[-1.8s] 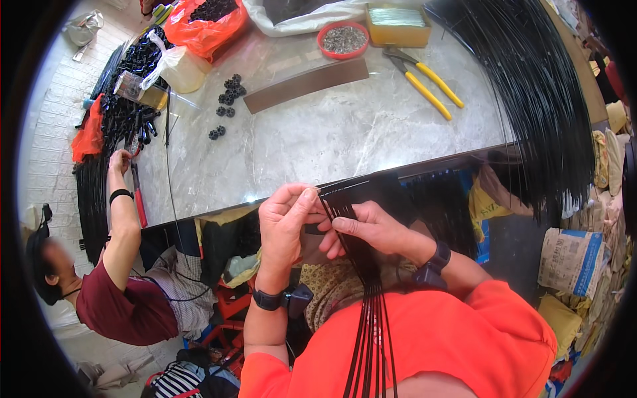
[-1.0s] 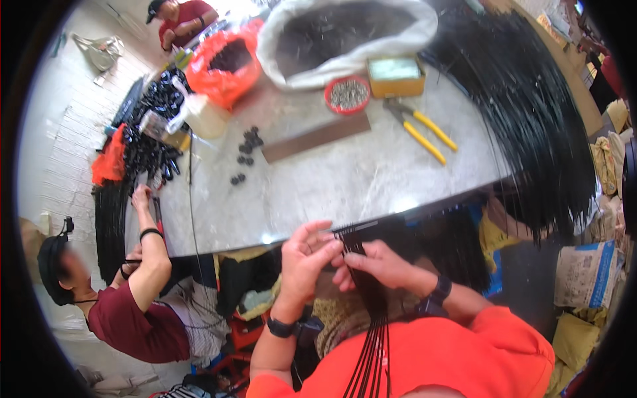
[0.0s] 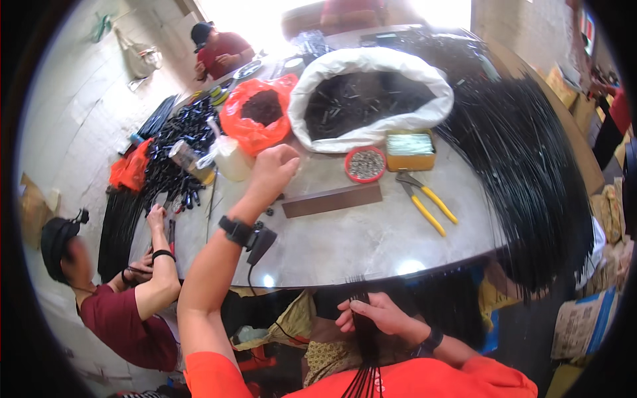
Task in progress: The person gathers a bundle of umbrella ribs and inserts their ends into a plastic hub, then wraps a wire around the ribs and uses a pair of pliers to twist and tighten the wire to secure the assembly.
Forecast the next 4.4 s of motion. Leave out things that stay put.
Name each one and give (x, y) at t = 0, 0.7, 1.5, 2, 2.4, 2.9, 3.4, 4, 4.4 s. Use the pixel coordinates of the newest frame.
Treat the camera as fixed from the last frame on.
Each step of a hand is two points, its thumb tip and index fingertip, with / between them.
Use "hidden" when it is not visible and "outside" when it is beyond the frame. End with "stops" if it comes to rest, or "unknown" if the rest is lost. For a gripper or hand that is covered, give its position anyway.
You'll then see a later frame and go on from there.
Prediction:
left hand: (295, 160)/(295, 157) (266, 178)/(265, 177) (270, 210)/(261, 197) (280, 168)/(279, 167) (328, 129)/(327, 124) (326, 123)/(319, 116) (327, 125)/(324, 118) (307, 284)/(313, 278) (315, 289)/(323, 287)
right hand: (354, 303)/(340, 308) (354, 303)/(341, 308) (353, 303)/(340, 308) (351, 303)/(338, 309) (354, 305)/(339, 309) (354, 302)/(338, 307) (353, 302)/(339, 308) (352, 310)/(338, 316) (350, 314)/(337, 321)

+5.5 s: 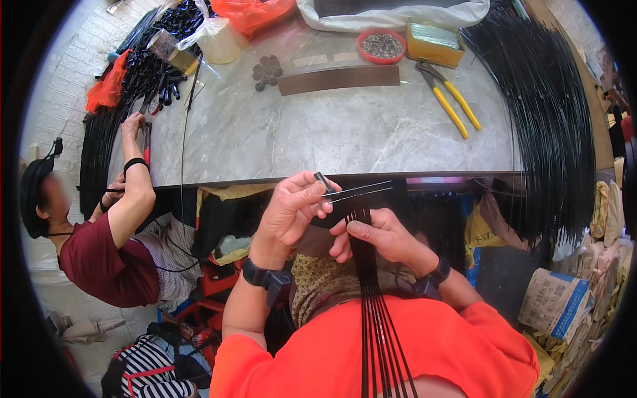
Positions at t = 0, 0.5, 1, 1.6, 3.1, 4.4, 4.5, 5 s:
left hand: (322, 183)/(329, 179) (324, 182)/(334, 179) (325, 185)/(335, 180) (325, 186)/(335, 177) (321, 183)/(329, 176) (338, 202)/(332, 177) (338, 207)/(333, 182) (327, 201)/(330, 182)

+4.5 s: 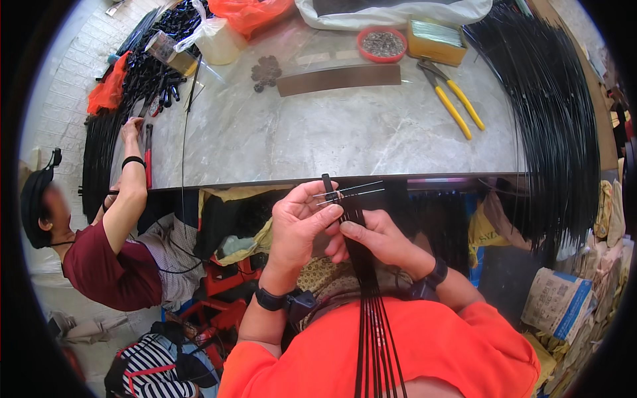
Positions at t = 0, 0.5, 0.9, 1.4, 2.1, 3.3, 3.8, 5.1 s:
thin metal wire: (351, 190) (350, 189) (351, 188) (348, 188) (326, 188) (318, 196) (318, 197) (317, 204)
slim black plastic piece: (327, 184) (325, 184) (326, 182) (323, 182) (301, 188) (296, 194) (297, 197) (296, 200)
left hand: (337, 210)/(332, 184) (326, 203)/(330, 183) (327, 201)/(330, 181) (327, 201)/(327, 179) (308, 203)/(305, 183) (301, 211)/(298, 189) (302, 217)/(301, 195) (299, 223)/(298, 200)
right hand: (346, 223)/(330, 231) (345, 220)/(329, 229) (345, 220)/(330, 231) (340, 219)/(327, 229) (324, 220)/(321, 209) (320, 216)/(315, 214) (321, 218)/(320, 214) (320, 224)/(318, 221)

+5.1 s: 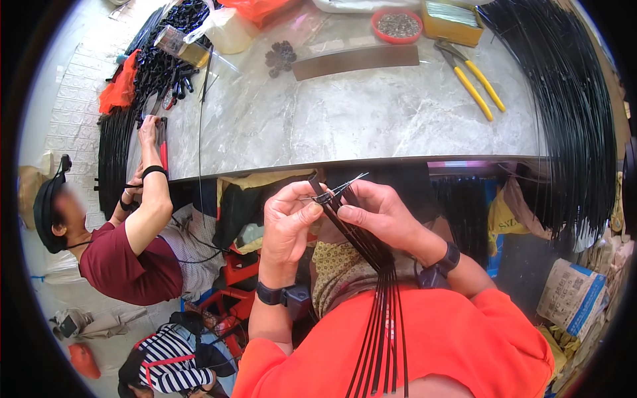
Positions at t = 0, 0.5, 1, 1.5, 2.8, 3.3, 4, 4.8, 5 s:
bundle of black umbrella ribs: (380, 261) (378, 260) (378, 259) (372, 254) (384, 259) (388, 258) (399, 248) (411, 243) (416, 240)
thin metal wire: (338, 188) (335, 191) (337, 191) (338, 194) (347, 197) (367, 200) (392, 190) (394, 176) (398, 175)
slim black plastic piece: (317, 185) (312, 192) (313, 189) (311, 193) (332, 195) (351, 198) (374, 188) (383, 171) (387, 170)
left hand: (320, 208)/(318, 185) (316, 211)/(321, 196) (315, 208)/(314, 185) (315, 212)/(314, 193) (337, 216)/(332, 207) (353, 211)/(352, 206) (372, 197)/(392, 176) outside outside
right hand: (342, 209)/(339, 206) (337, 213)/(337, 212) (341, 213)/(340, 207) (340, 216)/(343, 210) (354, 213)/(359, 209) (371, 222)/(359, 217) (387, 215)/(385, 212) (396, 194)/(407, 200) (403, 194)/(404, 197)

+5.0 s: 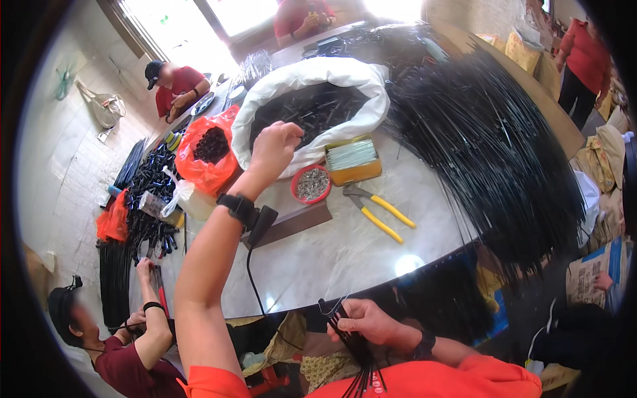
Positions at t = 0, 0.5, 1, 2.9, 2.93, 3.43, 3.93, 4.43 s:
bundle of black umbrella ribs: (360, 352) (361, 348) (357, 349) (356, 349) (356, 349) (352, 351) (347, 360) (345, 363)
thin metal wire: (334, 309) (338, 308) (339, 308) (333, 315) (333, 315) (328, 312) (322, 310) (319, 310)
black plastic hub: hidden hidden hidden hidden hidden (247, 142) (284, 276) (287, 296)
left hand: (296, 140)/(299, 134) (272, 141)/(275, 137) (238, 185)/(240, 181) (263, 137)/(267, 131) (263, 138)/(266, 132) (245, 138)/(245, 136) (268, 268)/(282, 260) (273, 291)/(287, 277)
right hand: (340, 322)/(344, 323) (342, 321)/(350, 320) (343, 319)/(345, 319) (341, 326)/(340, 324) (341, 326)/(341, 324) (335, 323)/(336, 323) (326, 321)/(337, 324) (323, 323)/(329, 325)

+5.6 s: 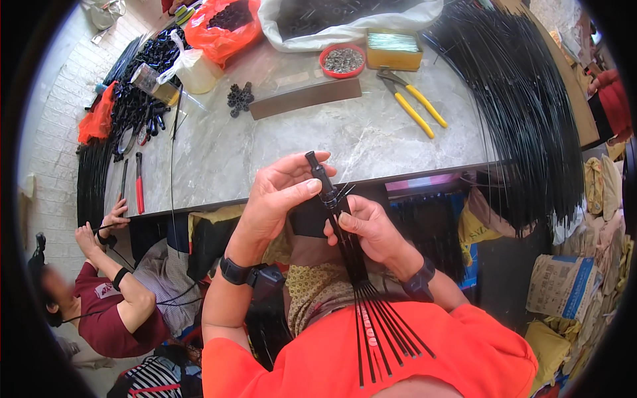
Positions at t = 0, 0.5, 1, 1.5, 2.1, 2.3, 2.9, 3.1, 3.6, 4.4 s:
bundle of black umbrella ribs: (356, 269) (355, 269) (355, 272) (361, 260) (352, 257) (356, 256) (358, 266) stops
thin metal wire: (338, 196) (337, 197) (339, 197) (345, 195) (326, 194) (330, 194) (331, 203) (336, 202) (353, 200) (363, 199)
black plastic hub: (320, 175) (321, 174) (322, 175) (327, 171) (317, 179) (321, 177) (319, 185) (317, 186) (344, 179) (355, 175)
left hand: (321, 184)/(324, 155) (316, 182)/(319, 158) (326, 184)/(320, 173) (325, 184)/(319, 181) (324, 186)/(324, 183) (326, 182)/(323, 179) (321, 194)/(321, 186) (319, 197)/(316, 190) (332, 177)/(339, 172) (355, 187)/(354, 175)
right hand: (343, 215)/(343, 219) (341, 215)/(347, 219) (342, 218)/(348, 222) (343, 216)/(344, 219) (332, 213)/(337, 220) (334, 212)/(338, 220) (339, 219)/(344, 227) (338, 221)/(342, 229) (358, 219)/(354, 219) (369, 218)/(358, 214)

